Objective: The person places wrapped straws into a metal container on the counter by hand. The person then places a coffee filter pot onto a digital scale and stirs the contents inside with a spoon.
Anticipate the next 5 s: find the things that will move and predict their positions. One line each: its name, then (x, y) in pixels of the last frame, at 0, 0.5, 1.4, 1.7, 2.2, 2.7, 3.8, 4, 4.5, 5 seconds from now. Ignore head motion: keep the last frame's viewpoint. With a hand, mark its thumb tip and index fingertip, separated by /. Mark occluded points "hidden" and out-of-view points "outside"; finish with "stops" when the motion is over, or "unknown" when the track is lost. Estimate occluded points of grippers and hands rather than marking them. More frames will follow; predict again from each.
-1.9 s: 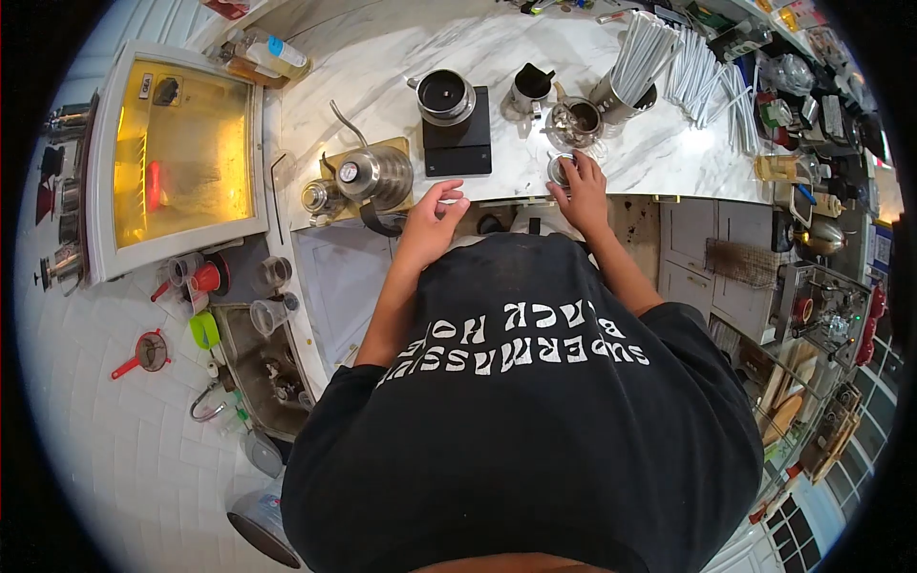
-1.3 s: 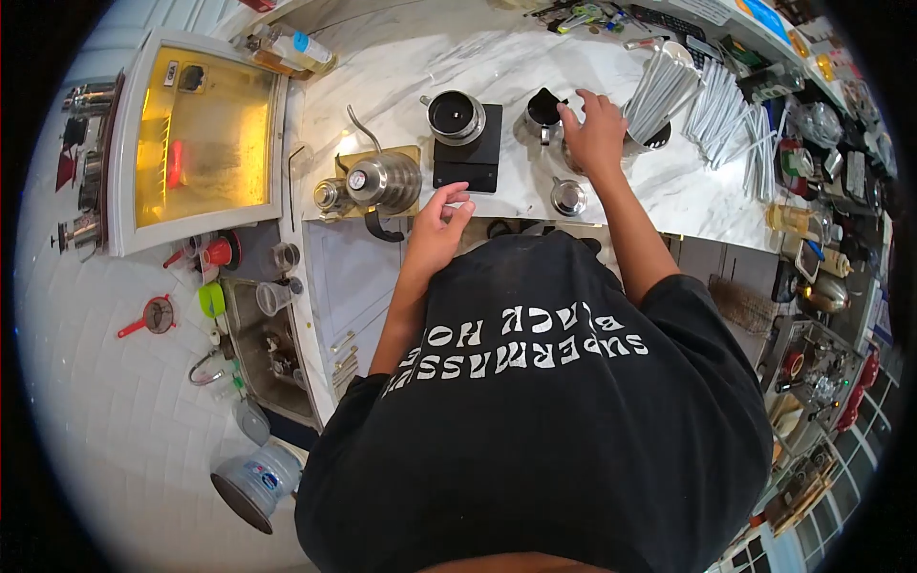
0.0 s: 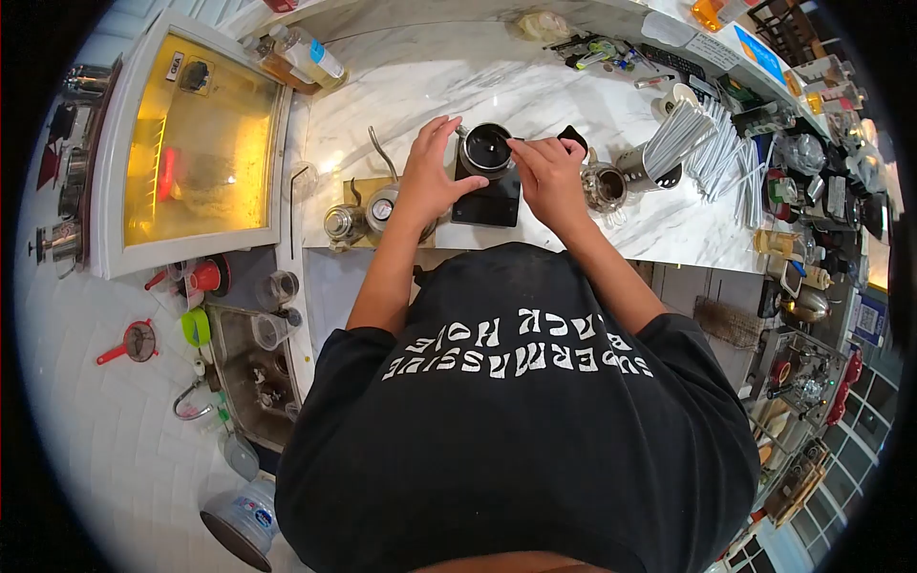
metal spoon: (500, 143) (488, 154) (496, 162) (493, 160) (502, 162) (501, 156) stops
left hand: (481, 176)/(461, 119) (458, 155)/(461, 128) (462, 137)/(460, 134) (462, 136)/(463, 132) stops
right hand: (518, 160)/(511, 146) (508, 174)/(499, 157) (527, 182)/(513, 166) (522, 183)/(507, 167) (529, 187)/(516, 171) (530, 181)/(517, 164) (531, 172)/(514, 159) (532, 163)/(516, 149) (521, 165)/(509, 152) (533, 160)/(517, 149)

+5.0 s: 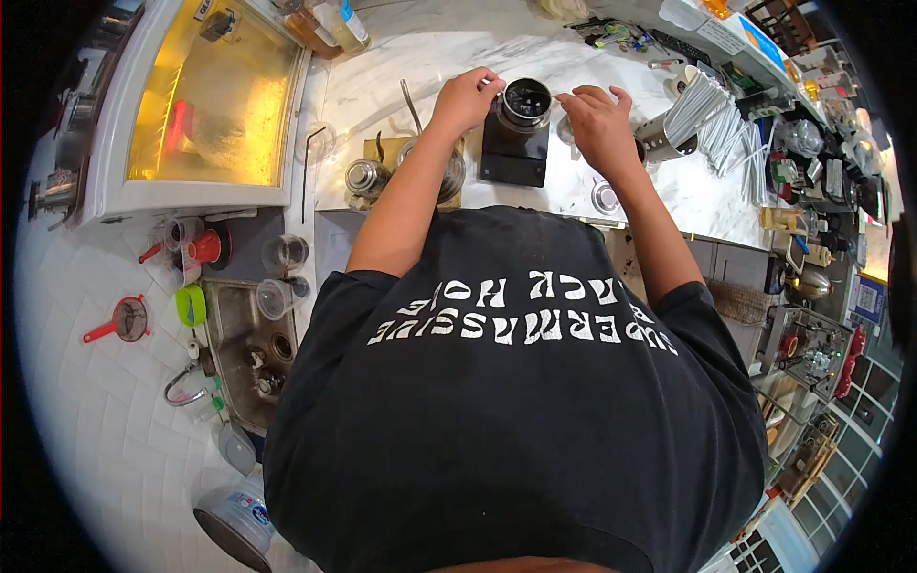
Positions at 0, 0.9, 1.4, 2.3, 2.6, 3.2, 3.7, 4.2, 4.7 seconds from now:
left hand: (502, 84)/(494, 84) (500, 84)/(491, 85) (499, 85)/(493, 86) (497, 86)/(493, 86) (499, 86)/(495, 87) (496, 93)/(492, 95) stops
right hand: (575, 109)/(560, 98) (570, 109)/(554, 97) (553, 106)/(547, 98) (565, 98)/(555, 89) stops

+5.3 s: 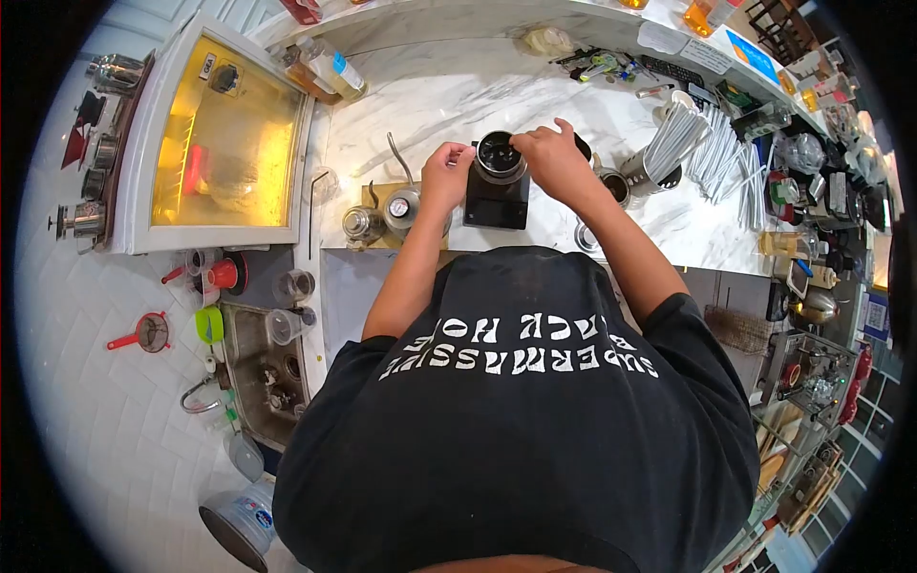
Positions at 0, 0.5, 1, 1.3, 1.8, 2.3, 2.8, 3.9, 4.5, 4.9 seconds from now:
right hand: (531, 154)/(521, 148) (510, 160)/(508, 152) (514, 161)/(507, 151) (516, 160)/(506, 148) (517, 164)/(508, 154) (525, 160)/(515, 150) (517, 157)/(508, 146) (528, 166)/(516, 153) (510, 168)/(501, 156) (514, 170)/(503, 159)

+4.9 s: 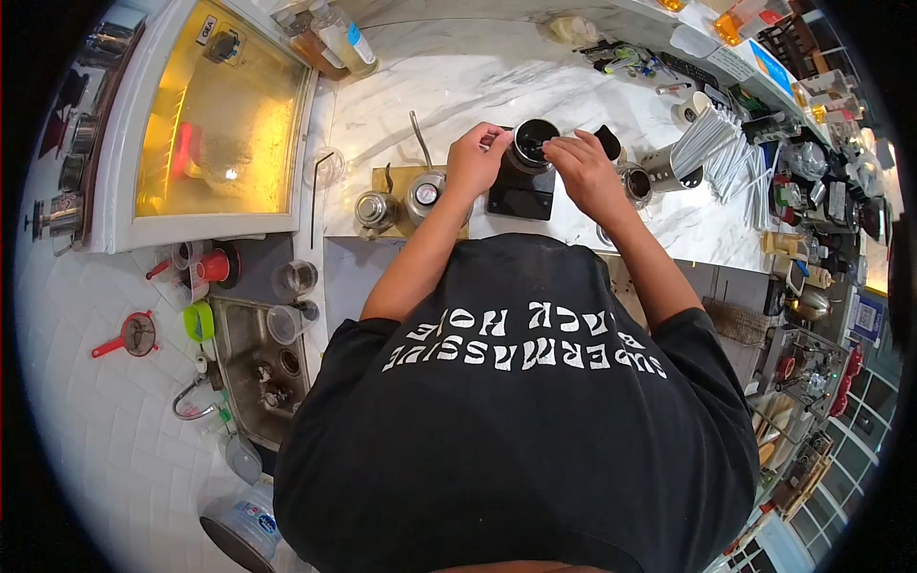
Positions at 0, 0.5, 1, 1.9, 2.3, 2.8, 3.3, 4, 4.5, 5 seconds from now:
metal spoon: (539, 146) (547, 141) (600, 135) (614, 133) stops
round metal filter lid: (605, 233) (605, 233) (605, 233) (605, 233) (607, 228) (602, 238) (584, 150) (534, 137) stops
left hand: (510, 134)/(503, 137) (510, 135)/(503, 136) (486, 145)/(465, 128) (550, 220)/(538, 210) (573, 239)/(563, 233) (550, 262)/(543, 248) (499, 263)/(495, 247) (479, 268)/(476, 252) (488, 265)/(485, 250) (626, 297)/(623, 286)
right hand: (558, 162)/(548, 149) (566, 156)/(557, 143) (634, 146)/(624, 140) (644, 154)/(653, 143) (626, 245)/(627, 230) (609, 258)/(610, 235) (599, 175)/(594, 156) (529, 160)/(536, 131) (561, 217)/(584, 188) (652, 314)/(661, 297)

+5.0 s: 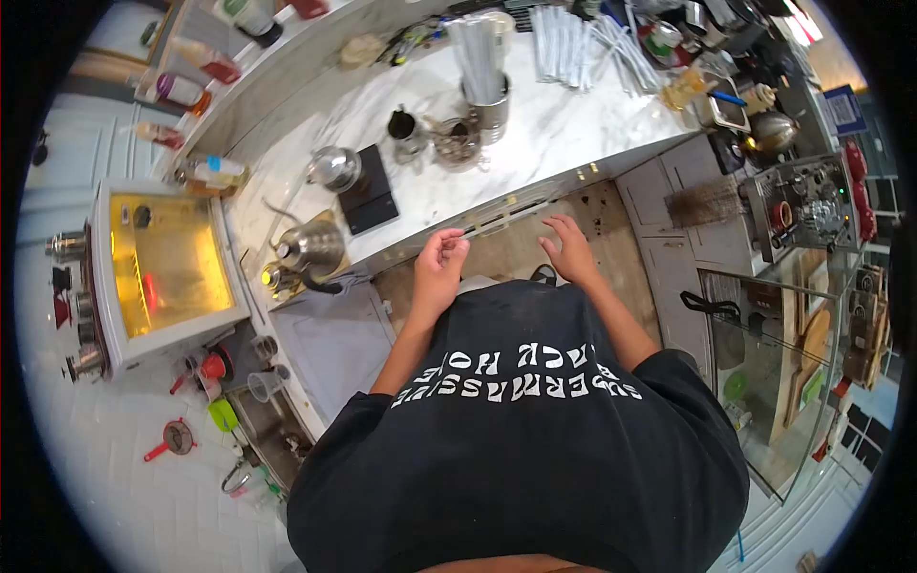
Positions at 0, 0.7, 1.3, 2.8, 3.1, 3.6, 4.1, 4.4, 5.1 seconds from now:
white paper-wrapped straw: hidden hidden hidden (577, 69) (501, 89) (423, 62) hidden hidden hidden
white paper-wrapped straw: hidden hidden hidden (601, 61) (562, 57) hidden hidden hidden hidden
left hand: (463, 243)/(461, 234) (550, 173)/(545, 166) (564, 104)/(557, 103) (578, 70)/(571, 68) (523, 102)/(514, 105) (453, 77)/(446, 80) (464, 87)/(449, 82) (466, 116)/(453, 111) (577, 56)/(569, 56)
right hand: (543, 243)/(544, 221) (600, 192)/(600, 174) (608, 103)/(614, 101) (604, 72)/(605, 72) (560, 74)/(561, 69) (522, 81)/(528, 76) (527, 92)/(531, 80) (512, 95)/(506, 79) (597, 76)/(602, 83)

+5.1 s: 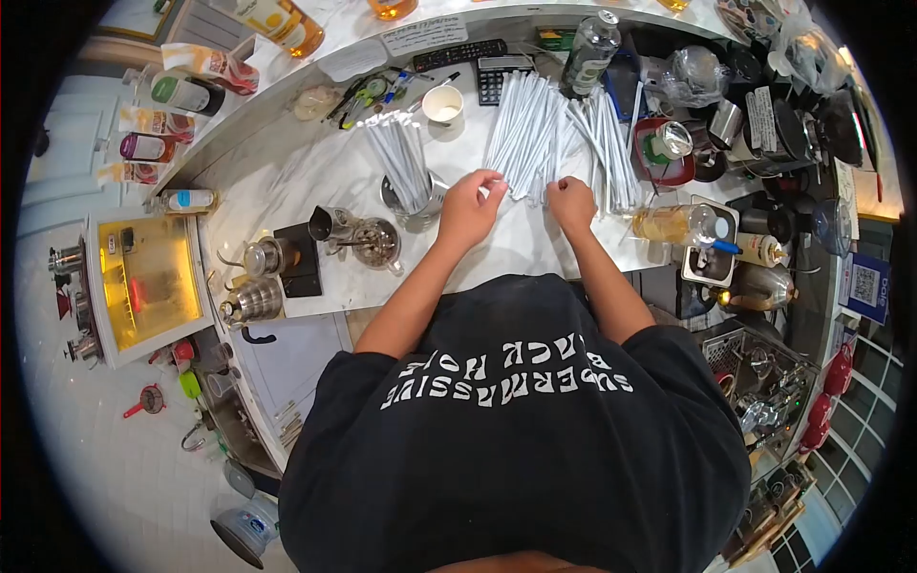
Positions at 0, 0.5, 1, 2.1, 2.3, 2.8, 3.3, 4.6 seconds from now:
white paper-wrapped straw: (557, 143) (564, 157) (492, 97) hidden hidden hidden hidden hidden
white paper-wrapped straw: hidden (498, 123) (396, 205) (399, 168) hidden hidden hidden hidden
white paper-wrapped straw: hidden hidden hidden hidden hidden hidden (504, 129) (414, 165)
white paper-wrapped straw: hidden hidden hidden hidden hidden hidden (552, 158) (545, 123)
left hand: (505, 188)/(501, 180) (503, 166)/(493, 166) (419, 254)/(413, 253) (405, 203)/(396, 193) (407, 206)/(388, 191) (497, 227)/(493, 209) (513, 173)/(507, 172) (425, 233)/(421, 230)
right hand: (554, 185)/(560, 192) (565, 189)/(567, 190) (462, 158)/(470, 150) (470, 198)/(476, 195) (519, 178)/(525, 179) (549, 178)/(555, 180) (545, 185)/(550, 188) (515, 170)/(519, 152)

